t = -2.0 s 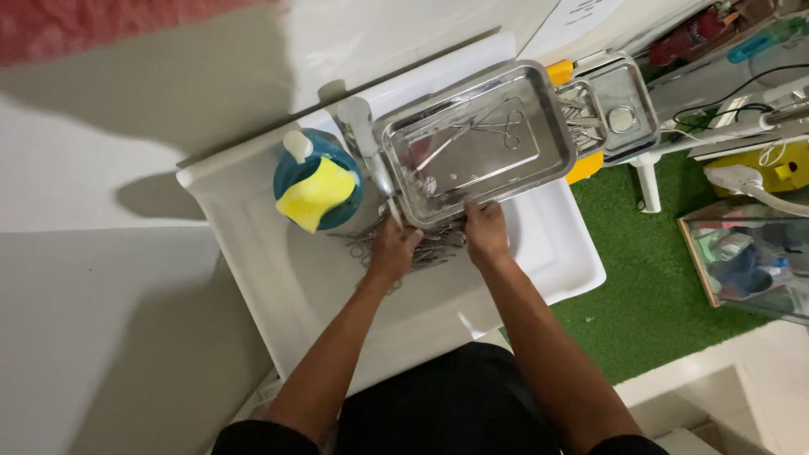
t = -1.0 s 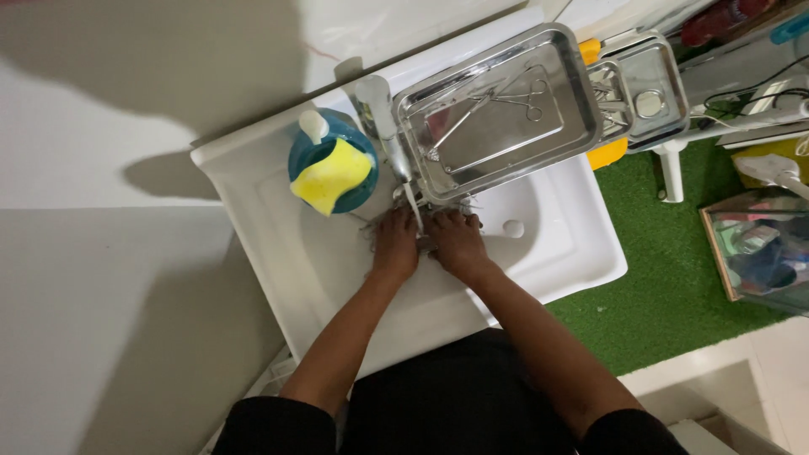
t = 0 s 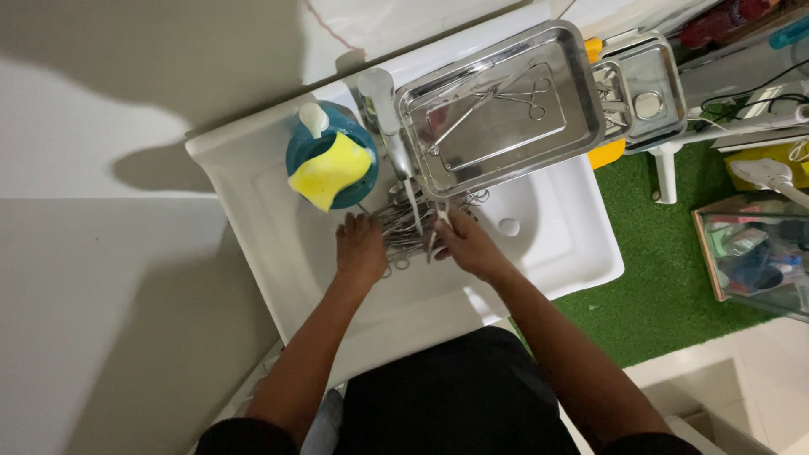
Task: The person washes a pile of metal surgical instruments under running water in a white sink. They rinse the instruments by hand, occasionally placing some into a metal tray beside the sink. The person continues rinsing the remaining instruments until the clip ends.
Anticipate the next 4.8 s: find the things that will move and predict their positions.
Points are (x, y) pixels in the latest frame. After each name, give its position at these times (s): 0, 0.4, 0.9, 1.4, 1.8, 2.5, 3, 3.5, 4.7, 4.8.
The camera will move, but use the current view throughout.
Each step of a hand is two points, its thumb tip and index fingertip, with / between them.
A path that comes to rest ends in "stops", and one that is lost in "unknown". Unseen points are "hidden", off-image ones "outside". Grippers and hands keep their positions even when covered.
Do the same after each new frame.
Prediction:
plier-like steel forceps: (437, 230) (406, 213) (407, 214) (405, 219) (390, 218) (332, 240) (297, 243) (275, 241) (301, 213) (309, 211)
left hand: (377, 243)/(372, 214) (389, 196)/(413, 197) (397, 201)/(421, 204) (397, 206)/(416, 205) (379, 198)/(400, 196) (307, 237)/(341, 221) (266, 258)/(281, 229) (247, 264)/(244, 229) (278, 206)/(298, 212) (273, 203)/(295, 208)
right hand: (438, 222)/(432, 222) (413, 192)/(401, 190) (413, 196)/(407, 178) (409, 201)/(406, 187) (391, 204)/(391, 199) (350, 206)/(335, 203) (313, 182)/(303, 188) (282, 179)/(285, 184) (290, 191)/(281, 188) (296, 184)/(292, 183)

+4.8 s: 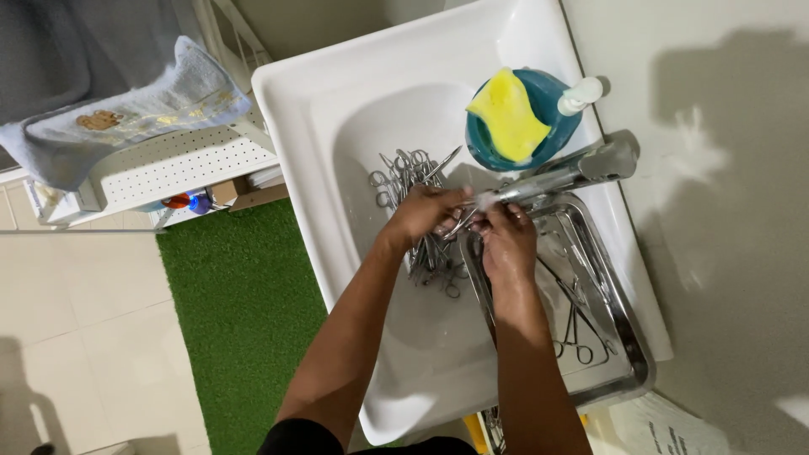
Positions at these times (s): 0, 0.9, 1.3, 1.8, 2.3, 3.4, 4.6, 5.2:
plier-like steel forceps: (465, 217) (546, 261) (541, 271) (546, 280) (551, 291) stops
thin steel instrument: hidden hidden hidden (420, 229) (431, 234) (520, 249) hidden hidden
steel dental mirror: hidden hidden hidden hidden hidden (443, 218) (450, 206) (454, 206)
left hand: (467, 189)/(464, 204) (419, 206)/(412, 209) (419, 229)/(401, 217) (423, 234)/(414, 222) (426, 209)/(431, 200) (440, 207)/(445, 203) (452, 210)/(456, 212) (455, 215)/(460, 206)
right hand: (490, 202)/(489, 196) (562, 276)/(561, 265) (577, 306)/(574, 289) (529, 271)/(531, 261) (425, 246)/(430, 237) (508, 245)/(509, 242) (555, 215)/(570, 214) (560, 202)/(567, 176)

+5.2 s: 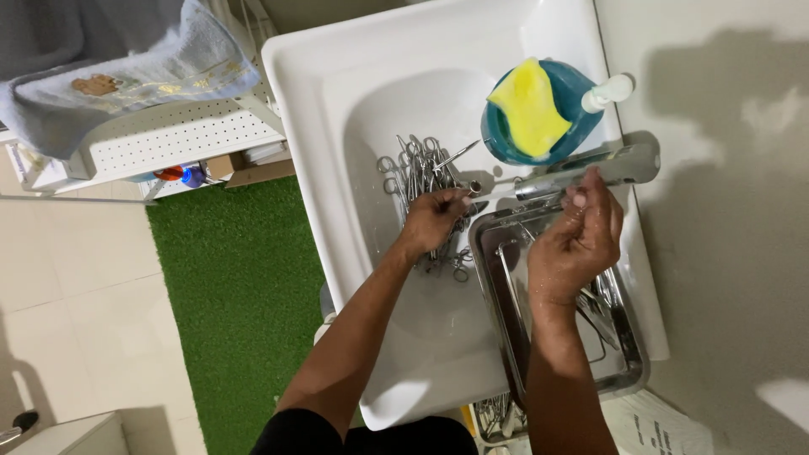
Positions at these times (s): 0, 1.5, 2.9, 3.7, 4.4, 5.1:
steel dental mirror: (463, 192) (600, 314) (627, 306) stops
plier-like steel forceps: hidden hidden hidden (429, 205) (486, 197) (500, 214)
plier-like steel forceps: hidden hidden hidden (421, 225) (465, 203) (473, 198)
left hand: (464, 202)/(469, 193) (434, 220)/(405, 206) (403, 188)/(392, 156) (423, 178)/(441, 188) (492, 206)/(490, 208) (481, 173)/(484, 171)
right hand: (582, 196)/(593, 169) (611, 320)/(621, 318) (439, 245)/(436, 245) (475, 214)/(474, 200) (504, 197)/(495, 204) (520, 239)/(512, 235)

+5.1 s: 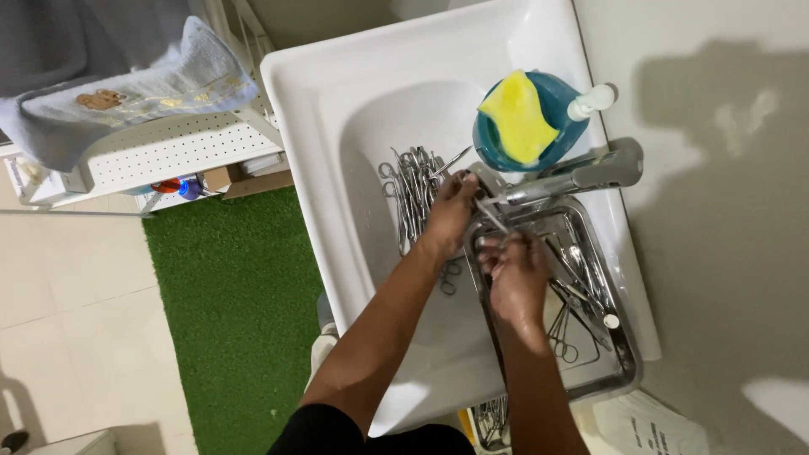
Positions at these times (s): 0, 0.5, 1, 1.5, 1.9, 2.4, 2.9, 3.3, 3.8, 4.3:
plier-like steel forceps: (492, 215) (473, 210) (486, 198) (472, 210) (479, 196) (488, 218) (473, 187) (466, 191) (469, 190) (536, 248)
plier-like steel forceps: (465, 200) (470, 197) hidden hidden hidden (477, 177) hidden hidden hidden (456, 172)
left hand: (472, 177)/(476, 175) (485, 199)/(490, 190) (482, 217)/(485, 189) (467, 201)/(465, 209) (455, 167)/(462, 171) (485, 179)/(495, 174) (447, 167)/(451, 147) (437, 177)/(443, 161) (436, 160)/(450, 152) (469, 165)/(467, 181)
right hand: (512, 238)/(504, 234) (470, 242)/(463, 244) (494, 204)/(492, 186) (503, 200)/(498, 189) (505, 207)/(506, 204) (502, 208)/(485, 217) (517, 175)/(488, 172) (511, 184)/(482, 177) (514, 202)/(498, 188) (552, 235)/(545, 227)

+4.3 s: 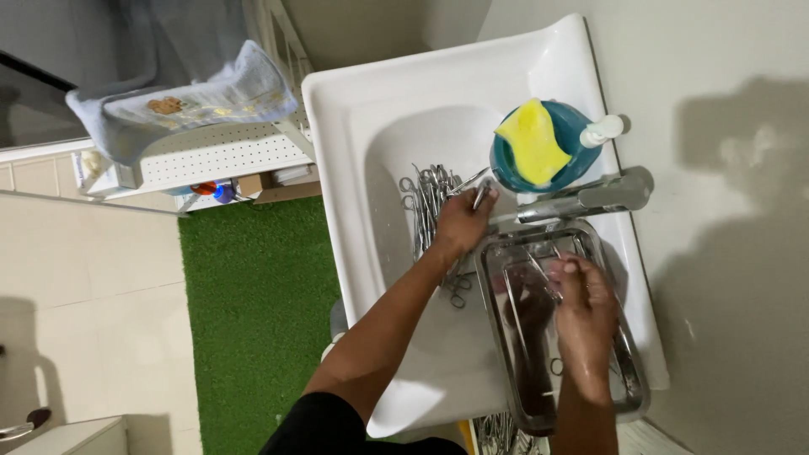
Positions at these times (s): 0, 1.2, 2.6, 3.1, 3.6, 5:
rectangular stainless steel tray: (561, 324) (546, 344) (428, 321) (326, 246) (371, 127) (374, 105)
plier-like steel forceps: (550, 274) (543, 292) (398, 257) (323, 201) (345, 116) (345, 103)
plier-like steel forceps: (478, 197) hidden (364, 330) (303, 299) (290, 226) (291, 197)
left hand: (492, 191)/(488, 207) (483, 277)/(483, 280) (349, 271)/(373, 272) (260, 256)/(288, 242) (283, 195)/(294, 208) (301, 168)/(308, 174)
right hand: (567, 264)/(560, 255) (542, 309)/(548, 279) (419, 278)/(411, 242) (445, 241)/(470, 217) (463, 120)/(461, 114) (447, 93)/(465, 78)

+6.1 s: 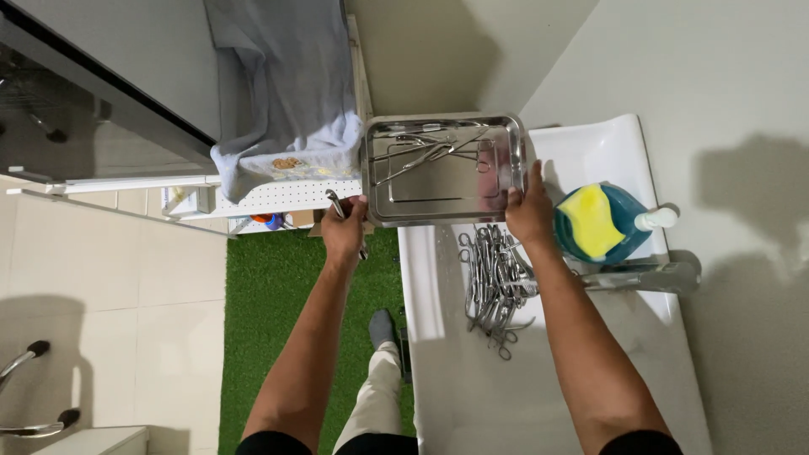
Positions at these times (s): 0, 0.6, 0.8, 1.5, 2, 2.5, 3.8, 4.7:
plier-like steel forceps: (346, 224) (350, 223) (341, 216) (515, 300) (538, 297) (554, 295) (517, 294) (526, 300)
left hand: (363, 200)/(362, 205) (365, 202)/(365, 207) (354, 202)/(355, 209) (517, 280)/(528, 280) (540, 304)/(539, 305) (549, 311)/(556, 292) (506, 283)/(517, 288) (518, 304)/(524, 294)
right hand: (512, 188)/(541, 158) (502, 192)/(535, 161) (516, 199)/(549, 179) (550, 295)/(541, 287) (552, 290)/(544, 285) (573, 283)/(564, 264) (550, 275)/(546, 290) (549, 304)/(547, 292)

